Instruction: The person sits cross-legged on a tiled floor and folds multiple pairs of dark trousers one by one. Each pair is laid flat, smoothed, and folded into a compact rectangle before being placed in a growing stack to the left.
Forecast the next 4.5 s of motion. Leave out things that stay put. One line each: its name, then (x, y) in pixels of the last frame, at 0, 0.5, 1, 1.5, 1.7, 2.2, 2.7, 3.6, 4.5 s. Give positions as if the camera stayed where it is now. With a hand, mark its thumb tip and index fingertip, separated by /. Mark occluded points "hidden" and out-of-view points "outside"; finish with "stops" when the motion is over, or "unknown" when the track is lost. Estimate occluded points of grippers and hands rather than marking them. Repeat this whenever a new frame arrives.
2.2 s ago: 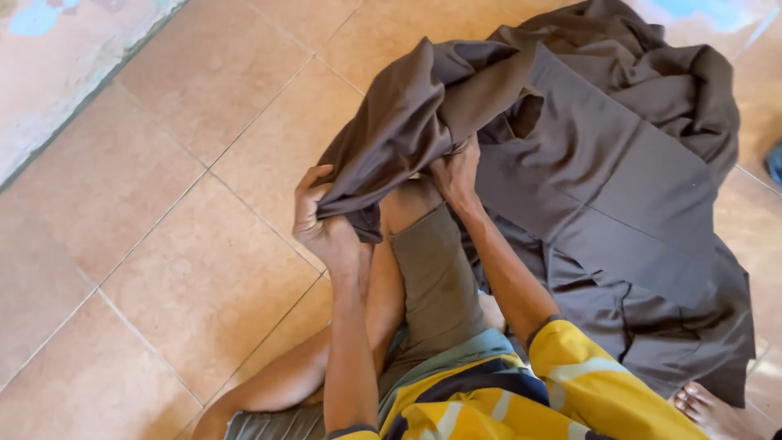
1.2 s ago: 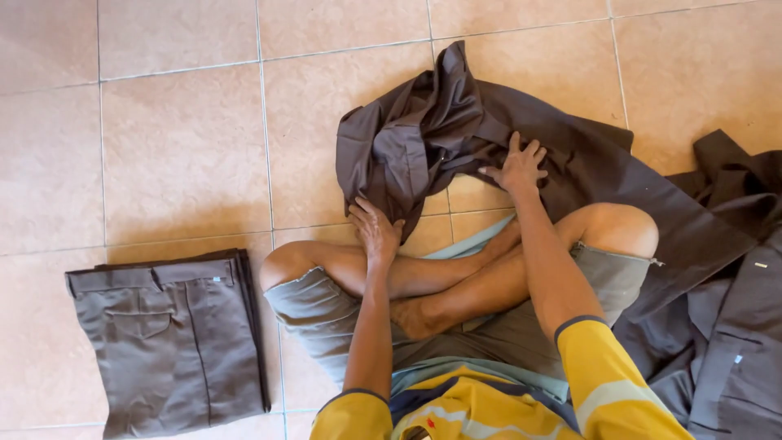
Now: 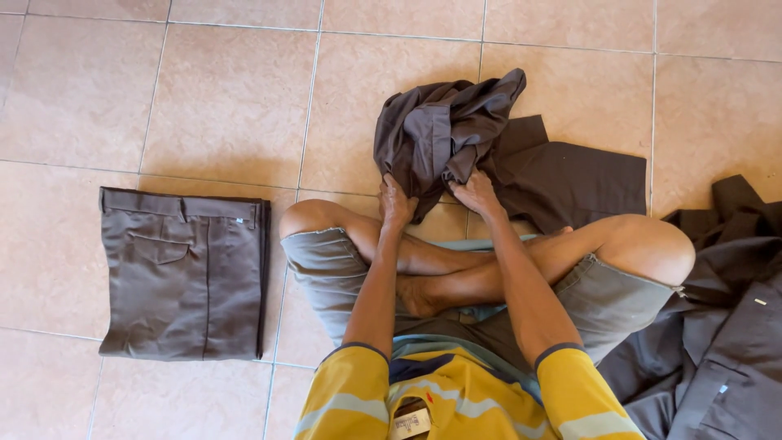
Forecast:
dark brown trousers: (470, 144) (457, 139) (427, 137) (435, 147) (436, 146) (440, 157) (443, 156) (457, 144) (424, 166)
left hand: (414, 200)/(386, 176) (401, 130)/(390, 103) (419, 181)/(395, 146) (427, 197)/(404, 169) (391, 161)/(387, 150) (459, 110)/(444, 111) (436, 177)/(414, 149) (484, 207)/(481, 158) (359, 159)/(364, 162)
right hand: (448, 184)/(464, 171) (410, 195)/(411, 186) (442, 186)/(450, 184) (491, 161)/(492, 162) (445, 200)/(451, 194) (435, 230)/(450, 202) (452, 219)/(462, 203) (480, 200)/(478, 194) (456, 247)/(457, 222)

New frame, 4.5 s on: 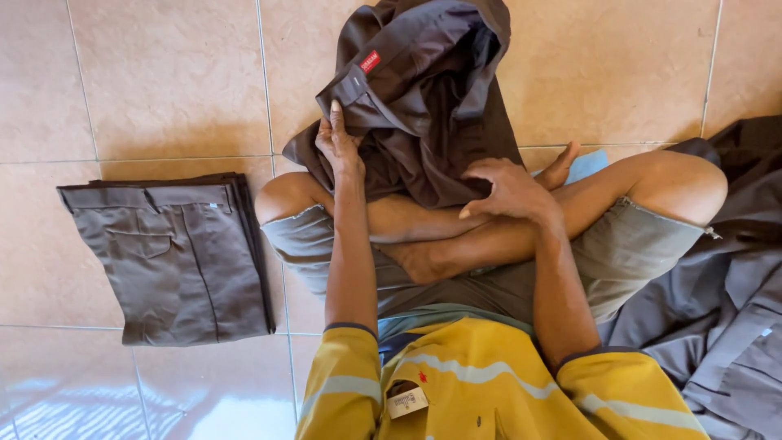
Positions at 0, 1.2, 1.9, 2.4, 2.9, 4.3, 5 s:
dark brown trousers: (415, 104) (429, 93) (458, 92) (428, 96) (365, 93) (445, 45) (449, 44)
left hand: (336, 108)/(343, 109) (450, 106)/(453, 81) (476, 120)/(485, 137) (392, 77)/(372, 70) (240, 96)/(243, 106) (249, 122)/(249, 126) (246, 122)/(238, 129)
right hand: (459, 209)/(460, 175) (494, 172)/(496, 166) (510, 158)/(514, 157) (438, 190)/(449, 171) (462, 136)/(454, 121) (478, 111)/(472, 67) (516, 115)/(507, 97)

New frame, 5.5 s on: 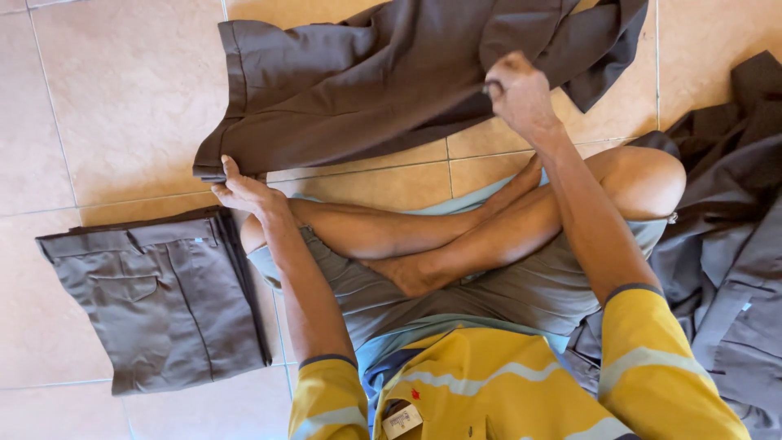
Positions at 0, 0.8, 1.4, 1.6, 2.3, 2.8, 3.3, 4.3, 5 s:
dark brown trousers: (422, 76) (426, 76) (424, 70) (422, 71) (422, 65) (427, 78) (419, 78) (414, 46) (379, 96)
left hand: (224, 158)/(218, 165) (229, 164)/(222, 169) (227, 164)/(223, 171) (226, 163)/(222, 172) (223, 164)/(222, 170) (285, 141)/(233, 148) (298, 121)/(319, 82) (266, 140)/(269, 101) (354, 160)/(342, 126)
right hand: (490, 84)/(493, 85) (472, 116)/(471, 117) (446, 115)/(456, 120) (455, 108)/(456, 104) (485, 76)/(482, 75) (466, 83)/(466, 93) (449, 136)/(439, 110) (519, 75)/(519, 87) (538, 131)/(543, 94)

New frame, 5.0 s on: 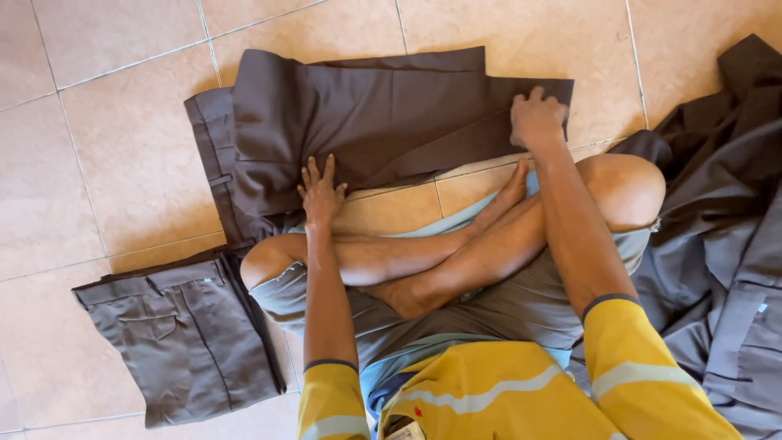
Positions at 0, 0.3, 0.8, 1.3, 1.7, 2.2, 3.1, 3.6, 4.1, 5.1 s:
dark brown trousers: (360, 125) (357, 123) (338, 129) (332, 128) (337, 134) (325, 134) (338, 135) (337, 128) (343, 118) (346, 128)
left hand: (345, 187)/(330, 156) (367, 176)/(325, 153) (366, 153)/(352, 175) (339, 168)/(323, 181) (351, 167)/(343, 157) (437, 131)/(434, 93) (355, 179)/(368, 190) (351, 176)/(359, 179) (294, 165)/(287, 157) (330, 182)/(330, 189)
right hand: (522, 140)/(523, 103) (491, 111)/(493, 89) (476, 122)/(505, 94) (496, 131)/(507, 107) (473, 155)/(476, 119) (499, 64)/(480, 86) (471, 59)/(494, 91) (491, 72)/(482, 65) (487, 97)/(481, 62) (501, 95)/(516, 94)

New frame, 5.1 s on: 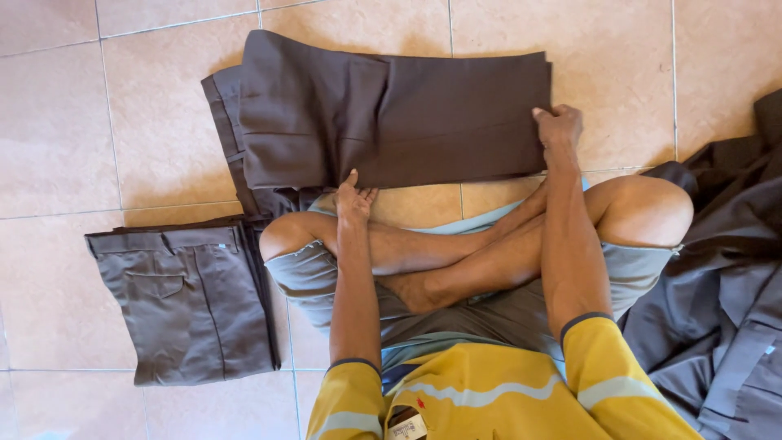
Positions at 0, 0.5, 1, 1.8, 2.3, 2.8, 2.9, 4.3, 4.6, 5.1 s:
dark brown trousers: (381, 120) (401, 116) (400, 115) (396, 112) (400, 111) (358, 116) (359, 118) (442, 110) (429, 107) (426, 104)
left hand: (356, 170)/(354, 178) (404, 192)/(403, 203) (398, 124)/(380, 103) (435, 183)/(416, 147) (485, 207)/(488, 172) (487, 204)/(492, 184) (488, 207)/(492, 185) (457, 151)/(444, 128) (442, 147)/(431, 119) (405, 164)/(390, 135)
right hand: (538, 110)/(553, 112) (573, 121)/(589, 111) (568, 131)/(582, 115) (593, 122)/(583, 118) (649, 14)/(647, 6) (502, 117)/(521, 120) (494, 128)/(507, 129) (493, 156)/(508, 124) (464, 155)/(468, 111) (462, 156)/(468, 122)

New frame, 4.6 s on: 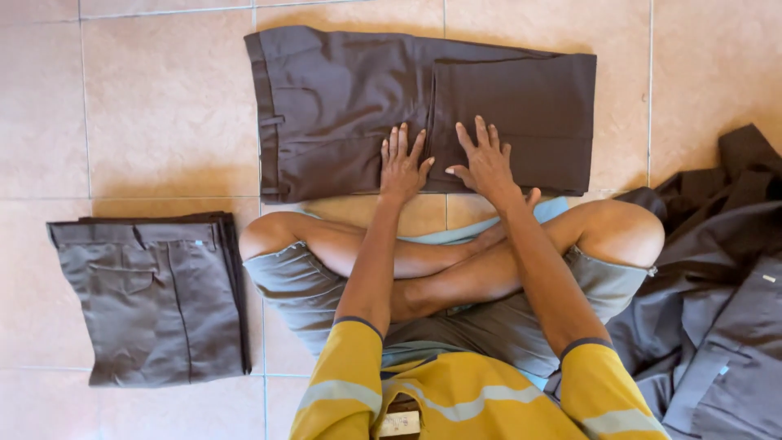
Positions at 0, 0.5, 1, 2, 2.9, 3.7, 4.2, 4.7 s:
dark brown trousers: (422, 119) (419, 115) (421, 116) (453, 119) (418, 114) (413, 114) (408, 118) (358, 57)
left hand: (432, 159)/(423, 130) (394, 173)/(382, 143) (435, 179)/(442, 155) (479, 225)/(469, 177) (453, 218)/(452, 209) (336, 146)/(325, 152) (358, 145)/(335, 140) (320, 30)/(324, 38)
right hand: (453, 168)/(459, 126) (451, 169)/(458, 136) (569, 123)/(585, 116) (601, 59)/(613, 62) (492, 137)/(505, 140) (483, 143)/(500, 147) (479, 145)/(495, 153) (476, 142)/(491, 153)

